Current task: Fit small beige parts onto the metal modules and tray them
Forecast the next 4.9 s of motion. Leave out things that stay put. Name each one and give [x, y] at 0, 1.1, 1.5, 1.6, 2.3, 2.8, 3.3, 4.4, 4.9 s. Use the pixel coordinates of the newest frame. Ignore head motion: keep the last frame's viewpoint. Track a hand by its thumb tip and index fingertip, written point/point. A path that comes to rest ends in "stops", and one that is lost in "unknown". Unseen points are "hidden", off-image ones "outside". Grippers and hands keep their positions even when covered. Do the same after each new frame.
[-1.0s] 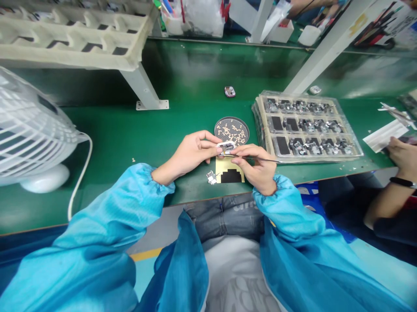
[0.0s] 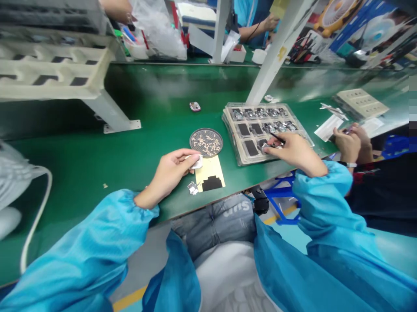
black tweezers: [278, 138] [220, 154] [219, 153] [219, 153] [215, 154] [215, 153] [215, 151] [209, 148] [212, 152]
white and purple module housing: [196, 162] [186, 162] [189, 156] [191, 155] [194, 155] [193, 157] [192, 158] [186, 152] [179, 143]
small metal module: [263, 146] [197, 159] [197, 155] [197, 155] [197, 157] [195, 156] [193, 157] [187, 152] [179, 143]
left hand: [202, 156]/[199, 155] [189, 149]/[197, 153] [200, 161]/[200, 148] [202, 163]/[200, 147] [204, 161]/[202, 150] [202, 161]/[200, 156] [196, 161]/[200, 154] [191, 153]/[192, 146] [180, 143]/[180, 135]
right hand: [265, 149]/[270, 147] [205, 157]/[209, 161] [203, 156]/[207, 161] [204, 155]/[208, 159] [199, 162]/[203, 155] [199, 159]/[202, 157] [202, 155]/[200, 152] [206, 149]/[204, 148] [203, 152]/[201, 149]

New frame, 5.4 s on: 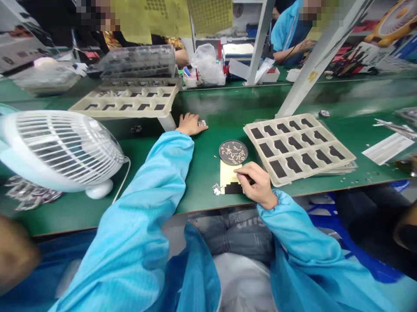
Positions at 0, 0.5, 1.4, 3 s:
black tweezers: [244, 175] [246, 165] [239, 169] [249, 169]
white and purple module housing: [201, 137] [190, 125] stops
white and purple module housing: [202, 123] [219, 155] [220, 167] [223, 163]
small metal module: [201, 136] [190, 124] [190, 124] hidden
left hand: [205, 124]/[200, 118] [225, 166]/[220, 150] [225, 172]/[223, 168] [224, 163]/[221, 163]
right hand: [239, 176]/[234, 172] [239, 166]/[240, 168] [232, 173]/[238, 169] [235, 172]/[242, 170]

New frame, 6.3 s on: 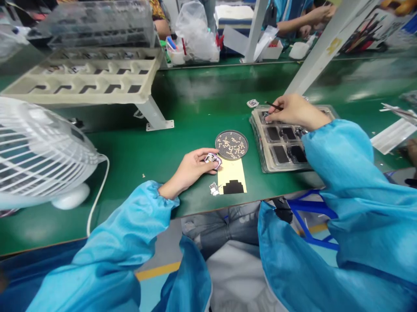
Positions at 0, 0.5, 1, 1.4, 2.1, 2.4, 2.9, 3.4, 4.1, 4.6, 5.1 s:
black tweezers: [274, 107] [240, 154] [230, 146] [232, 153] [231, 148] [232, 148] [235, 148] [233, 149] [230, 150] [229, 150] [230, 154]
white and purple module housing: [213, 160] [216, 166] [213, 167] [214, 156] [214, 153] [215, 152] [215, 153] [214, 154] [215, 155] [215, 155] [212, 155]
small metal module: [267, 115] [225, 155] [214, 150] [214, 154] [215, 151] [216, 150] [216, 152] [215, 152] [215, 153] [215, 153] [212, 154]
left hand: [222, 164]/[219, 151] [223, 164]/[220, 160] [219, 156]/[217, 163] [208, 154]/[213, 145] [217, 160]/[214, 144] [217, 160]/[214, 143] [218, 161]/[215, 145] [217, 159]/[216, 146] [219, 158]/[217, 148] [221, 156]/[218, 154] [214, 158]/[216, 153]
right hand: [265, 120]/[270, 114] [225, 154]/[220, 152] [217, 152]/[221, 155] [216, 158]/[221, 161] [218, 154]/[225, 162] [218, 156]/[223, 160] [218, 155]/[224, 154] [216, 159]/[220, 150] [215, 158]/[220, 156] [215, 157]/[222, 158] [218, 157]/[218, 154]

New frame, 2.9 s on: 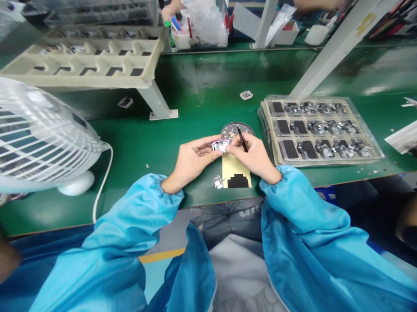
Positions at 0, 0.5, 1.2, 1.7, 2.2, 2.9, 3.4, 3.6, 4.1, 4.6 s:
black tweezers: [242, 140] [240, 141] [236, 143] [236, 142] [237, 146] [234, 128] [266, 161] [260, 161] [267, 157] [257, 158]
white and purple module housing: [220, 146] [220, 146] [220, 148] [221, 147] [217, 147] [199, 120] [188, 104] [185, 99] stops
white and purple module housing: [246, 95] [246, 95] [246, 95] [246, 95] [246, 95] [246, 95] [246, 95] [246, 95] [229, 135] [229, 170]
small metal module: [222, 145] [221, 144] [220, 146] [221, 146] [217, 146] [199, 119] [188, 104] [185, 98] stops
left hand: [224, 154]/[221, 136] [223, 151]/[222, 137] [225, 150]/[223, 140] [227, 149]/[224, 146] [220, 150]/[221, 145] unknown
right hand: [224, 147]/[230, 147] [222, 152]/[227, 142] [221, 150]/[226, 148] [221, 149]/[228, 150] [225, 150]/[225, 147] [228, 135]/[230, 130] [252, 153]/[247, 152] [255, 163]/[250, 163] [255, 163]/[253, 163] [243, 165]/[246, 163]

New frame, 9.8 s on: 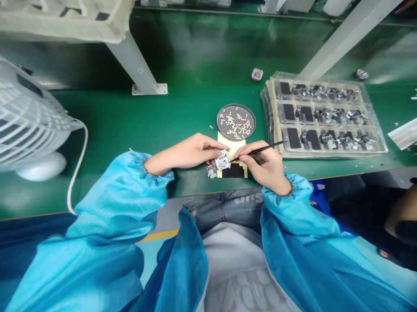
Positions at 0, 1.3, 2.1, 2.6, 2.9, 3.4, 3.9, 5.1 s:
black tweezers: [259, 150] [243, 147] [246, 122] [248, 121] [247, 121] [246, 121] [242, 125] [239, 135]
white and purple module housing: [222, 160] [214, 132] [223, 127] [221, 128] [221, 127] [222, 129] [223, 132] [218, 133]
small metal module: [212, 172] [228, 146] [228, 124] [224, 126] [224, 125] [223, 128] [225, 131] [219, 132]
left hand: [225, 156]/[233, 155] [216, 120]/[219, 125] [224, 137]/[225, 117] [229, 139]/[224, 116] [229, 139]/[223, 115] [226, 137]/[224, 116] [229, 137]/[226, 123] [221, 136]/[225, 132]
right hand: [241, 158]/[242, 155] [224, 152]/[232, 147] [227, 128]/[236, 141] [228, 127]/[237, 141] [227, 128]/[237, 141] [226, 127]/[237, 139] [225, 134]/[228, 131] [227, 136]/[226, 134]

